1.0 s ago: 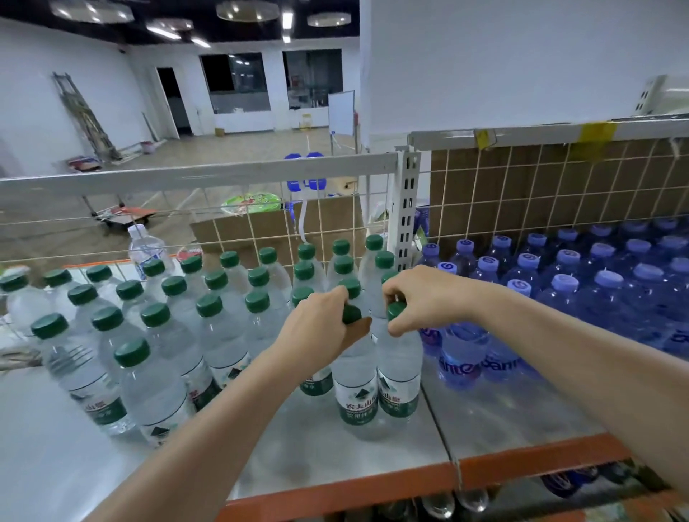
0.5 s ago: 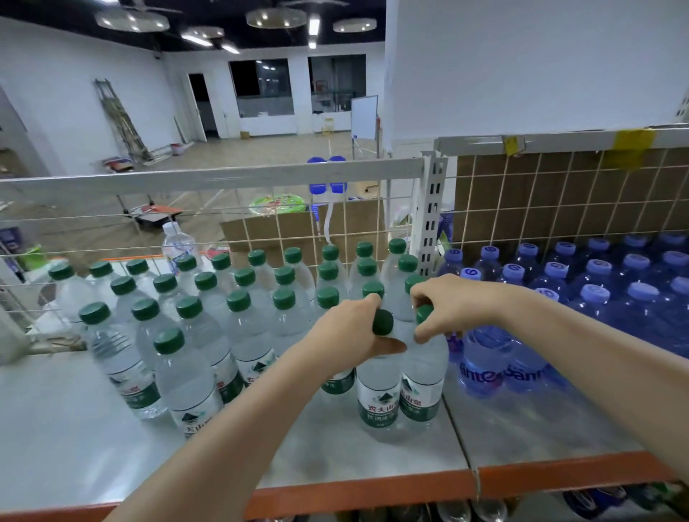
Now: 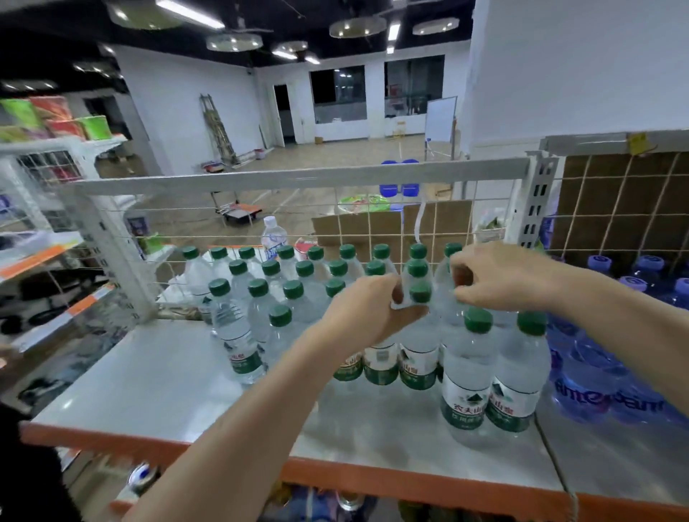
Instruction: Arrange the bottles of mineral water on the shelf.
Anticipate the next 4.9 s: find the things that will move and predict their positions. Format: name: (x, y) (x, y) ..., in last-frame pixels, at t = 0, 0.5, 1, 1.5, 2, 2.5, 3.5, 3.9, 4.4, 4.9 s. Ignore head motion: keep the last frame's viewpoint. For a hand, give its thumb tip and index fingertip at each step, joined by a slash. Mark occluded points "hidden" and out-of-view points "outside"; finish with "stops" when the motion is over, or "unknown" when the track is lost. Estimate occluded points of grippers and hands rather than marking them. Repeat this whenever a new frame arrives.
green-capped clear water bottle: (201, 285) (201, 285) (201, 285) (201, 285) (185, 290) (191, 313) (183, 303) (139, 289) stops
green-capped clear water bottle: (285, 350) (285, 350) (285, 350) (285, 350) (285, 350) (285, 350) (285, 350) (285, 350) (279, 370) (185, 354)
left hand: (431, 307)/(400, 299) (251, 280)/(237, 281) (183, 270)/(176, 254) (198, 258)/(185, 255) (187, 257)/(177, 260) (208, 280)/(199, 276) (210, 275)/(203, 265) (234, 262)/(233, 259) (296, 326)/(297, 302) (199, 307)/(181, 306)
right hand: (451, 291)/(461, 290) (290, 308)/(305, 299) (227, 284)/(242, 279) (205, 284)/(223, 270) (206, 298)/(221, 286) (205, 300)/(215, 287) (206, 295)/(217, 276) (253, 281)/(258, 282) (279, 294)/(294, 279) (273, 300)/(295, 288)

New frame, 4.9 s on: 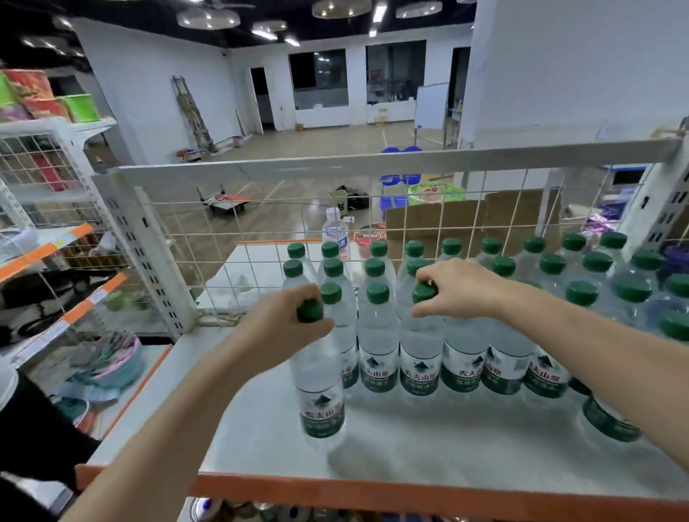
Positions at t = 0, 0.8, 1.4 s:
green-capped clear water bottle: (318, 377) (293, 342) (298, 341)
left hand: (332, 319)/(313, 319) (307, 294)/(292, 293) (320, 267)/(308, 267)

